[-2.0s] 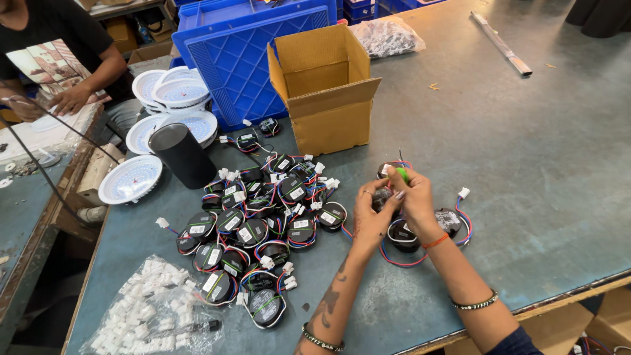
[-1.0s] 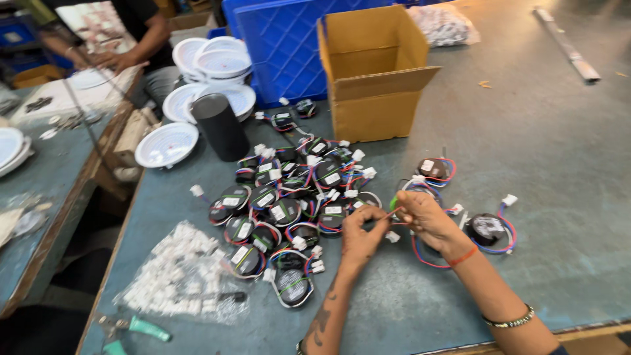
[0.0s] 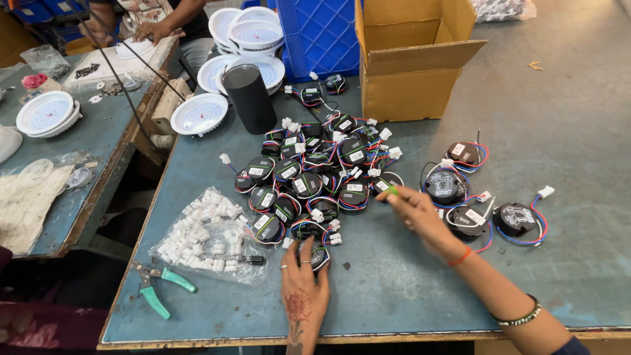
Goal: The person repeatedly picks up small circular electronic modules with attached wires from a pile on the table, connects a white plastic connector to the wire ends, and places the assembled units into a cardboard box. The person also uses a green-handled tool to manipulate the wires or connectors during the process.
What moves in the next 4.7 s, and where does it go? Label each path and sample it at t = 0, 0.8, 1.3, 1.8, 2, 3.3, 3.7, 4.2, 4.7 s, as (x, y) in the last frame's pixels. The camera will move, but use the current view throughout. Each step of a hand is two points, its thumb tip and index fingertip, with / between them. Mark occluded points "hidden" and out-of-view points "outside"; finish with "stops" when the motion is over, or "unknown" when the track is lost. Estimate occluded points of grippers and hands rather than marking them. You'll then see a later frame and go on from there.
bunch of green rubber bands: (391, 191) (385, 210) (382, 213) (378, 220) (379, 213) (495, 145) (515, 145) (448, 160) (421, 178)
round black wired module: (314, 256) (362, 220) (365, 228) (368, 236) (359, 230) (429, 201) (454, 183) (435, 179) (435, 179)
round black wired module: (386, 184) (386, 184) (386, 184) (386, 184) (386, 184) (386, 184) (386, 184) (385, 195) (385, 222)
left hand: (327, 262)/(307, 238) (376, 232)/(352, 197) (383, 238)/(359, 199) (387, 243)/(362, 222) (384, 238)/(356, 214) (415, 198)/(405, 183) (443, 185)/(440, 167) (399, 207)/(393, 189) (407, 202)/(405, 197)
right hand: (390, 199)/(380, 203) (380, 221)/(378, 215) (383, 223)/(385, 225) (377, 218)/(386, 234) (377, 216)/(381, 227) (492, 143)/(478, 146) (513, 143)/(502, 142) (445, 165)/(437, 166) (417, 187)/(411, 189)

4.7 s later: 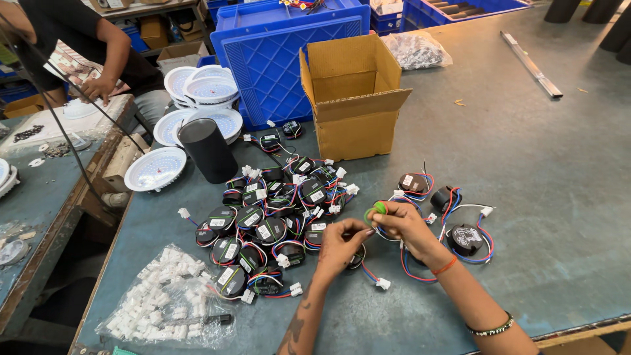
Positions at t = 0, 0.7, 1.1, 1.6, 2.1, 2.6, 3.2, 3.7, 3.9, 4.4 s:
bunch of green rubber bands: (379, 208) (396, 195) (399, 191) (385, 193) (378, 204) (377, 216) (377, 219) (387, 211) (410, 188) (423, 178)
round black wired module: (353, 254) (352, 254) (351, 253) (339, 216) (344, 220) (367, 234) (374, 239) (350, 222) (331, 214) (401, 202)
left hand: (370, 232)/(368, 227) (348, 275)/(365, 245) (340, 270)/(363, 240) (322, 210)/(344, 204) (341, 216)/(347, 209) (366, 242)/(360, 213) (366, 243)/(365, 224) (343, 219)/(338, 213) (329, 214)/(323, 211) (401, 197)/(393, 186)
right hand: (376, 217)/(372, 219) (403, 192)/(402, 207) (398, 190)/(384, 190) (385, 198)/(372, 198) (374, 212)/(364, 210) (378, 221)/(369, 226) (385, 219)/(376, 225) (374, 212)/(393, 223) (407, 183)/(409, 204) (423, 177)/(412, 181)

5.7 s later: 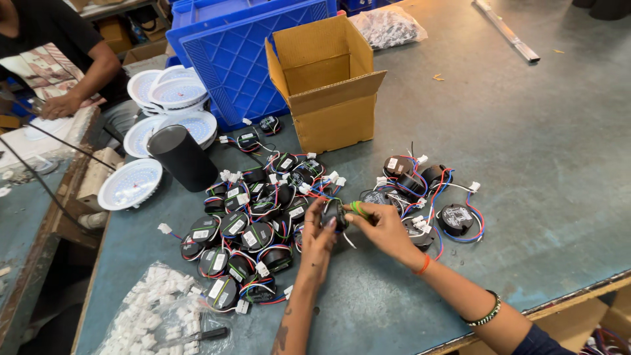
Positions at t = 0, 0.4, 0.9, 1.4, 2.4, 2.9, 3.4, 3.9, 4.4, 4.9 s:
bunch of green rubber bands: (359, 209) (363, 209) (355, 213) (359, 209) (422, 163) (332, 201) (366, 190) (406, 177) (348, 208) (350, 212)
round black wired module: (334, 216) (343, 227) (343, 230) (338, 223) (377, 182) (359, 153) stops
round black wired module: (303, 235) (303, 235) (303, 235) (303, 235) (303, 235) (312, 229) (321, 223) (330, 218) (303, 221) (323, 224)
left hand: (333, 221)/(323, 196) (353, 240)/(336, 210) (357, 238)/(337, 210) (340, 229)/(333, 212) (380, 191)/(361, 170) (358, 217)/(355, 214) (365, 228)/(362, 226) (339, 217)/(329, 202) (329, 208)/(309, 192) (335, 224)/(313, 211)
right hand: (350, 216)/(347, 206) (357, 217)/(351, 214) (359, 214)/(365, 223) (360, 200)/(361, 217) (420, 161)/(411, 164) (331, 210)/(325, 211) (339, 225)/(331, 234) (414, 178)/(401, 185) (350, 211)/(341, 215) (342, 220)/(351, 218)

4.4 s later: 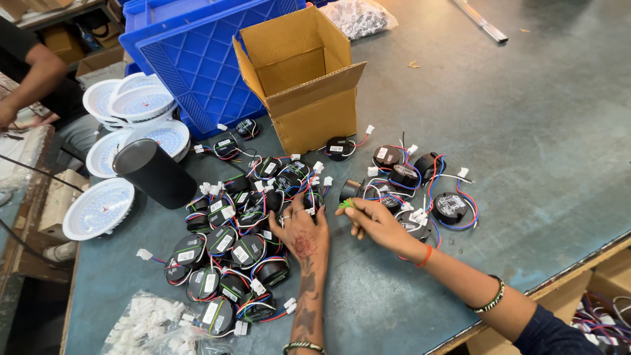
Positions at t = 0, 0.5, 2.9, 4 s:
bunch of green rubber bands: (346, 205) (349, 210) hidden (356, 233)
round black wired module: (301, 225) (323, 227) hidden (381, 233)
left hand: (325, 207)/(302, 193) (334, 225)/(310, 213) unknown
right hand: (349, 209)/(339, 214) (341, 220)/(350, 216) unknown

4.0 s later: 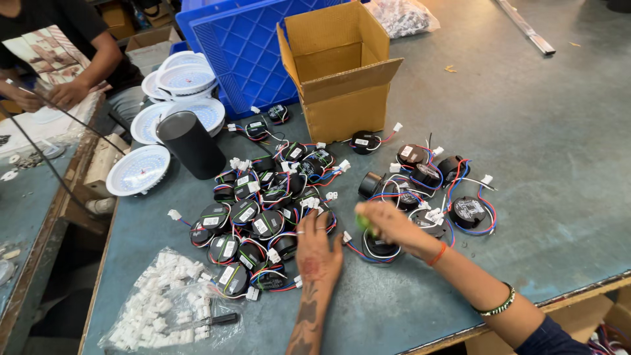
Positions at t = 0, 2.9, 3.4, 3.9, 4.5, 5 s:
bunch of green rubber bands: (363, 220) hidden hidden (380, 193) (365, 198) (368, 202)
round black wired module: (314, 210) hidden hidden hidden (336, 215) (328, 230)
right hand: (359, 211)/(366, 229) (355, 217)/(347, 214) (364, 208)/(364, 218) (390, 179)/(383, 186) (358, 205)/(362, 214) (359, 211)/(370, 219)

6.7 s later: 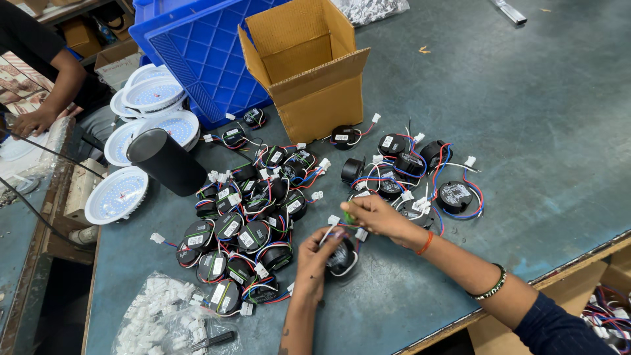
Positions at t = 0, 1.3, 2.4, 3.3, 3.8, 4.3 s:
bunch of green rubber bands: (348, 214) (350, 208) (336, 215) (368, 208) hidden hidden
round black wired module: (340, 256) (400, 183) (400, 183) hidden hidden hidden
round black wired module: (294, 204) (290, 209) (327, 226) (353, 220) (329, 212) (339, 223)
left hand: (337, 237)/(343, 234) (284, 195)/(279, 189) (334, 234)/(312, 203) (353, 232)/(341, 217) (329, 217)/(330, 209) (325, 220)/(331, 207)
right hand: (345, 205)/(356, 221) (347, 208)/(357, 217) (334, 224)/(337, 218) (371, 196)/(367, 204) unknown

